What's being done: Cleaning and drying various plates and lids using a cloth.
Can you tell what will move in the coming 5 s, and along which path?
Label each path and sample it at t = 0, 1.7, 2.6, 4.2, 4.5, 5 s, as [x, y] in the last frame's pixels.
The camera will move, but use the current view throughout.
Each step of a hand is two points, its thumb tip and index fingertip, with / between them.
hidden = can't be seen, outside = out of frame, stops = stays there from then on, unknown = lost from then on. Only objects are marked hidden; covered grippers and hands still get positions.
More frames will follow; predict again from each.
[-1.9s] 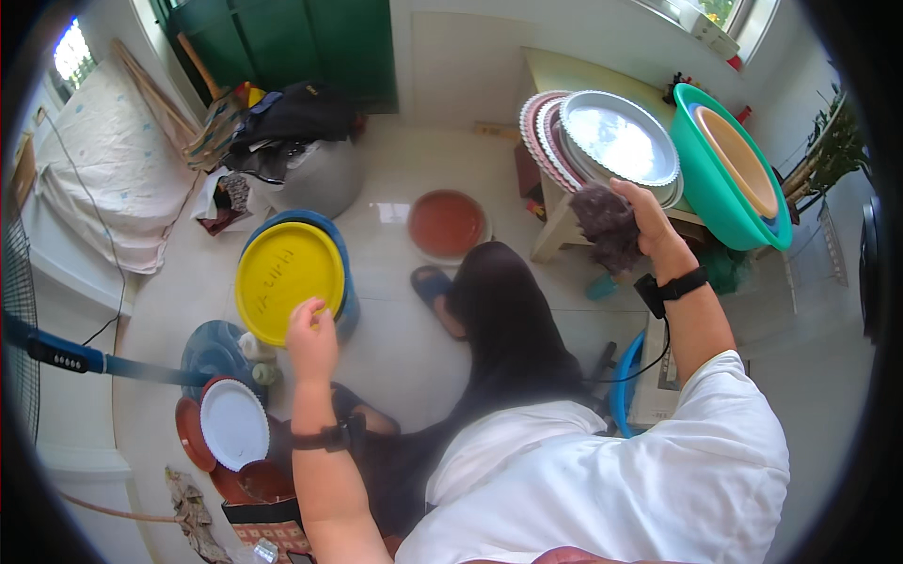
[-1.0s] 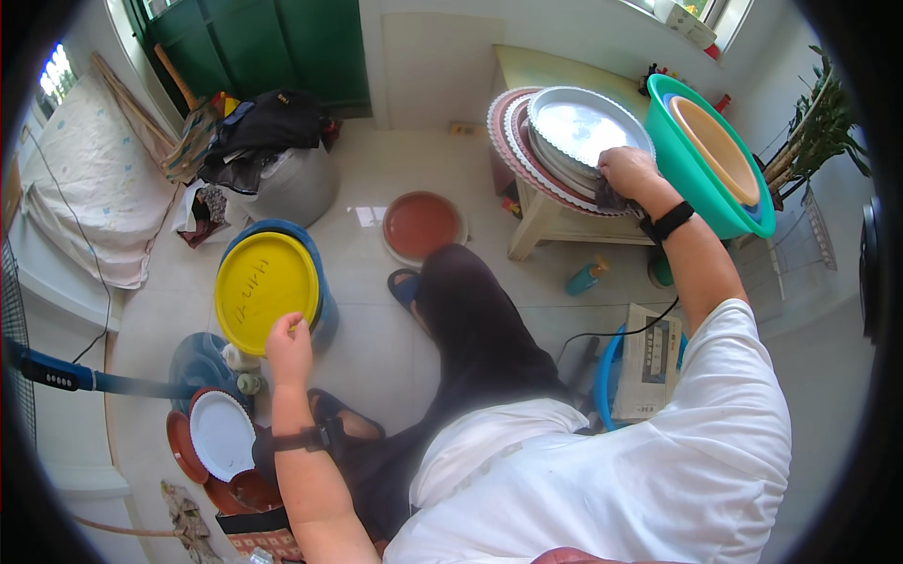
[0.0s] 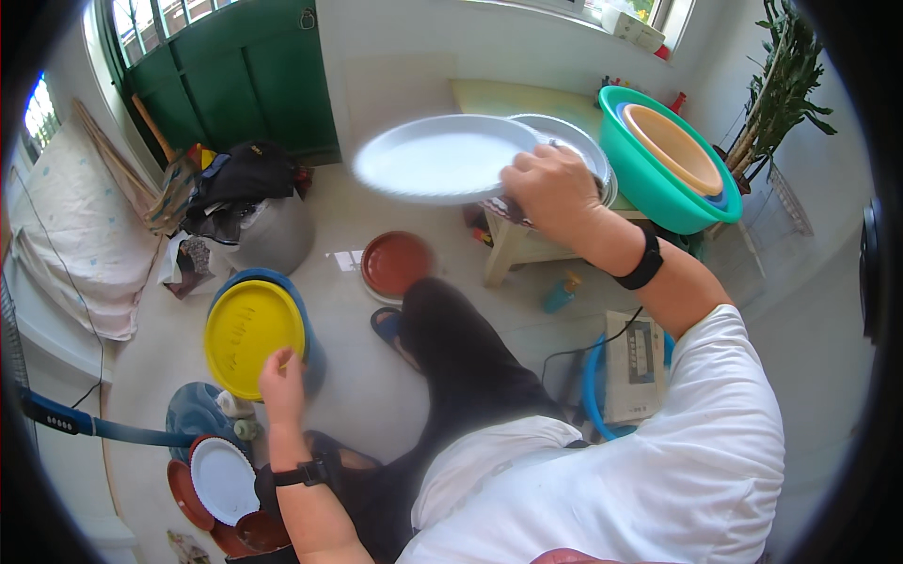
dark purple-brown cloth: [515, 209] [255, 304] [256, 358] [279, 376] [303, 320] [269, 369]
white scalloped plastic plate: [451, 159] [280, 309] [250, 317] [284, 328] [258, 325] [292, 331]
left hand: [294, 355]/[291, 347] [276, 357]/[264, 342] [216, 382]/[223, 372] [239, 373]/[247, 364] [216, 386]/[225, 374] [236, 376]/[247, 367]
right hand: [523, 188]/[522, 185] [254, 282]/[247, 286] [293, 364]/[275, 352] [309, 384]/[276, 382] [308, 312]/[301, 309] [302, 372]/[262, 369]

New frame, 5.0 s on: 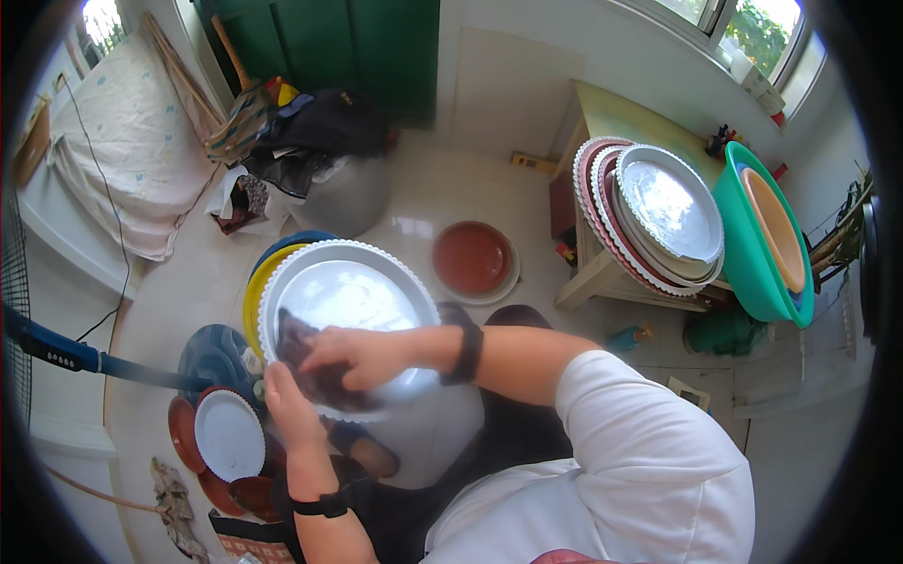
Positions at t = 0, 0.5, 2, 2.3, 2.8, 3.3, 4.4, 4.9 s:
dark purple-brown cloth: [313, 367] [342, 293] [341, 314] [357, 382] [311, 342] [352, 311] [306, 326] [358, 261]
white scalloped plastic plate: [350, 329] [338, 313] [361, 341] [352, 337] [366, 350] [342, 334] [349, 329] [351, 330]
right hand: [352, 378]/[305, 365] [353, 280]/[357, 264] [347, 323]/[342, 303] [357, 376]/[342, 365] [336, 368]/[309, 337] [358, 320]/[354, 311] [324, 374]/[298, 359] [364, 265]/[364, 255]

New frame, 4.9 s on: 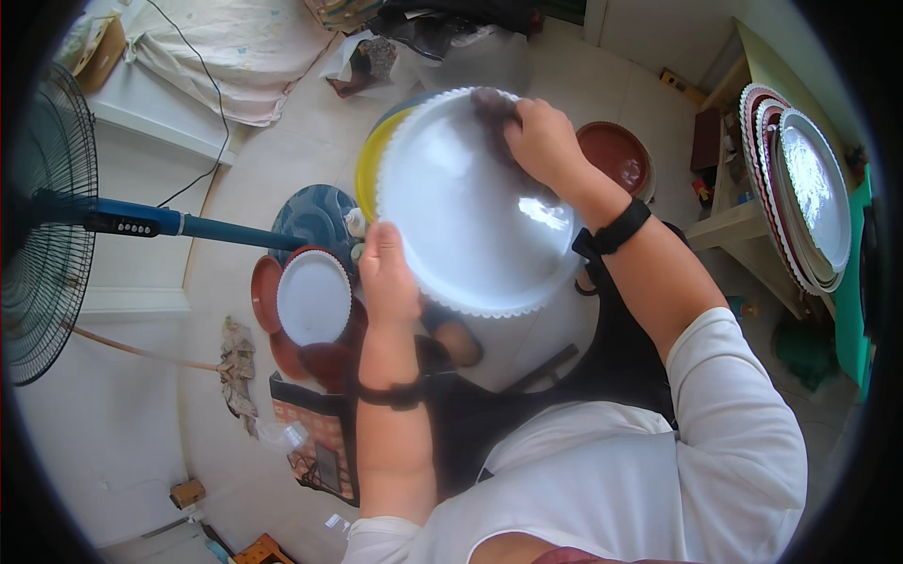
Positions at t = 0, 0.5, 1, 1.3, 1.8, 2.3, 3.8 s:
dark purple-brown cloth: [501, 130] [497, 227] [523, 105] [436, 143] [589, 162] [548, 202] [518, 122]
white scalloped plastic plate: [483, 202] [434, 185] [438, 165] [474, 190] [418, 183] [419, 164] [448, 203]
left hand: [379, 223]/[401, 211] [343, 234]/[360, 216] [350, 233]/[372, 221] [410, 226]/[404, 202] [328, 238]/[343, 223] [326, 235]/[322, 228] [436, 299]/[428, 250]
right hand: [508, 134]/[508, 125] [514, 244]/[502, 238] [533, 112]/[534, 95] [446, 167]/[436, 148] [565, 194]/[566, 191] [513, 152]/[512, 150] [501, 95]/[500, 101]

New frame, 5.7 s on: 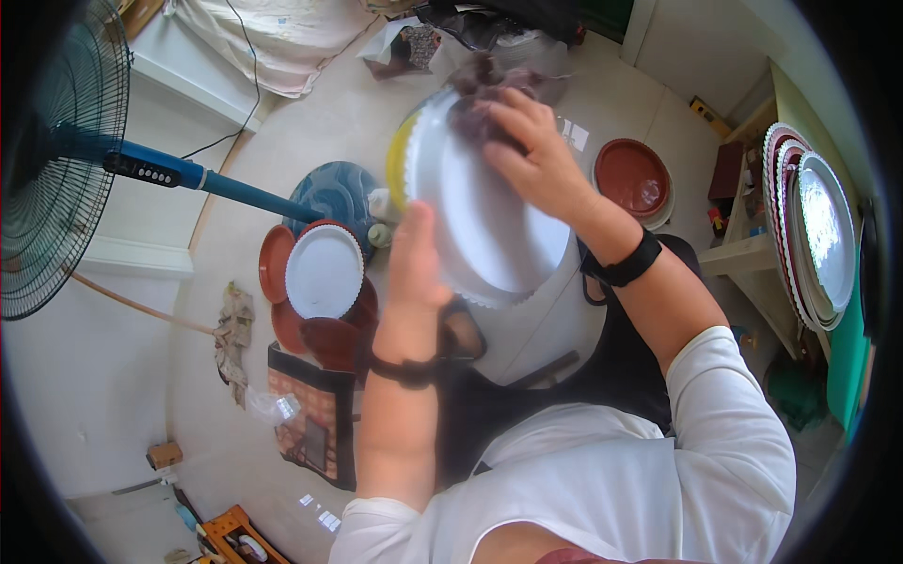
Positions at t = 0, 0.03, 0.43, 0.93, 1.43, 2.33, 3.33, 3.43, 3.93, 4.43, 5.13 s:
dark purple-brown cloth: [490, 99] [469, 115] [467, 203] [558, 152] [494, 264] [559, 285] [564, 256] [553, 241] [554, 259] [563, 241] [587, 237]
white scalloped plastic plate: [487, 197] [490, 201] [458, 169] [480, 183] [410, 134] [390, 155] [350, 216] [314, 263] [243, 537] [434, 554] [479, 533]
left hand: [401, 200]/[443, 183] [398, 199]/[445, 181] [374, 195]/[447, 165] [458, 260]/[462, 231] [417, 199]/[426, 184] [304, 220]/[336, 177] [263, 244]/[283, 200] [226, 299]/[241, 250] [245, 560]/[243, 544] [443, 556]/[448, 556] [491, 513]/[487, 513]
right hand: [494, 154]/[480, 108] [489, 169]/[472, 127] [481, 270]/[458, 259] [549, 105]/[536, 113] [506, 179]/[474, 200] [548, 272]/[531, 271] [540, 231]/[529, 220] [535, 226]/[521, 211] [536, 245]/[526, 233] [540, 218]/[538, 213] [559, 195]/[554, 194]

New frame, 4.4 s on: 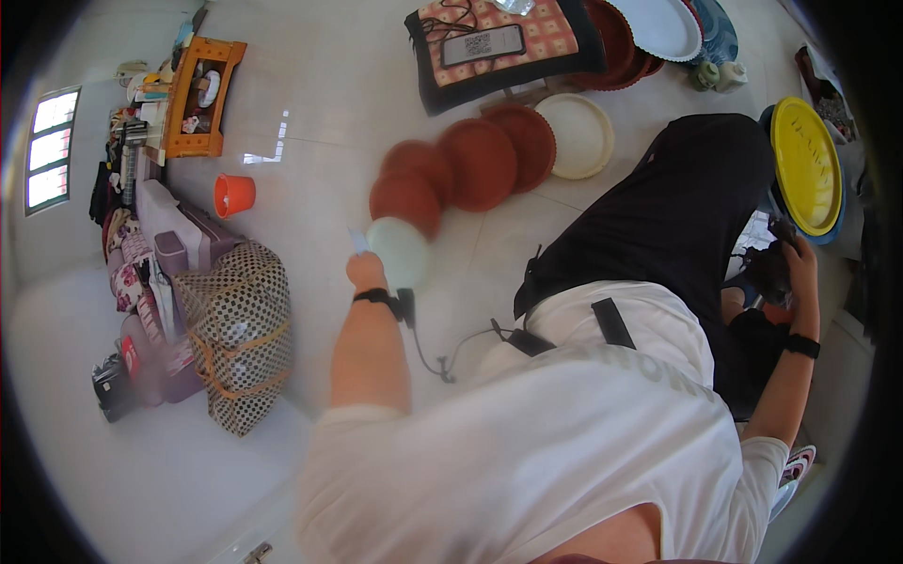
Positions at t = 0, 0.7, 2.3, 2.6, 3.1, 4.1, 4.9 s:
dark purple-brown cloth: [769, 265] [790, 292] [690, 516] [693, 525] [694, 524] [698, 546] [694, 551]
white scalloped plastic plate: [358, 243] [397, 272] hidden hidden hidden hidden hidden
white scalloped plastic plate: hidden hidden [753, 512] [750, 517] [751, 518] [762, 525] [729, 548]
left hand: [364, 253]/[363, 257] [429, 271]/[425, 267] [798, 207]/[796, 205] [795, 202]/[793, 200] [795, 206]/[793, 203] [798, 218]/[795, 215] [800, 222]/[799, 219]
right hand: [786, 244]/[784, 240] [819, 267]/[813, 260] [725, 511]/[722, 514] [723, 521]/[720, 521] [722, 533]/[719, 531] [717, 557]/[717, 562] outside

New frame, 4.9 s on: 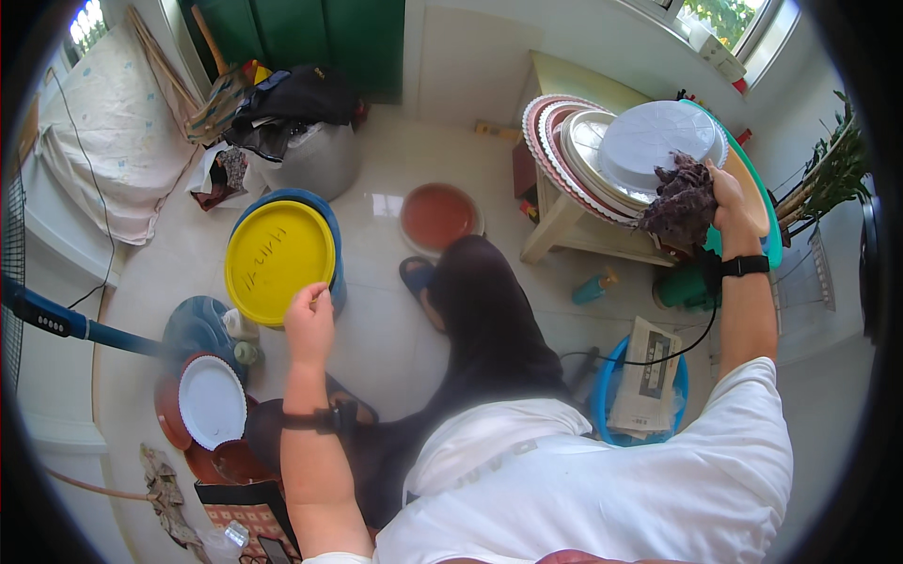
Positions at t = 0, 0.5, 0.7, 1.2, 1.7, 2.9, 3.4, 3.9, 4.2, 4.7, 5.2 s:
dark purple-brown cloth: [680, 200] [680, 197] [675, 195] [680, 192] [671, 184] [266, 190] [257, 256] [306, 193] [264, 286] [271, 281] [297, 209]
white scalloped plastic plate: [660, 147] [660, 135] [656, 134] [658, 127] [635, 94] [239, 250] [294, 244] [281, 238] [259, 241] [256, 241] [301, 245]
left hand: [324, 292]/[323, 288] [324, 294]/[325, 289] [324, 295]/[324, 291] [324, 295]/[323, 290] [328, 293]/[324, 285] [250, 311]/[248, 296] [293, 313]/[294, 300] [300, 333]/[293, 314] [278, 307]/[276, 293] [278, 306]/[273, 293] [305, 316]/[299, 296]
right hand: [704, 159]/[692, 160] [700, 153]/[692, 150] [696, 150]/[687, 147] [700, 143]/[691, 141] [680, 134]/[681, 131] [293, 172]/[286, 166] [274, 274]/[248, 242] [316, 200]/[310, 174] [298, 299]/[271, 274] [300, 291]/[273, 270] [300, 207]/[302, 192]

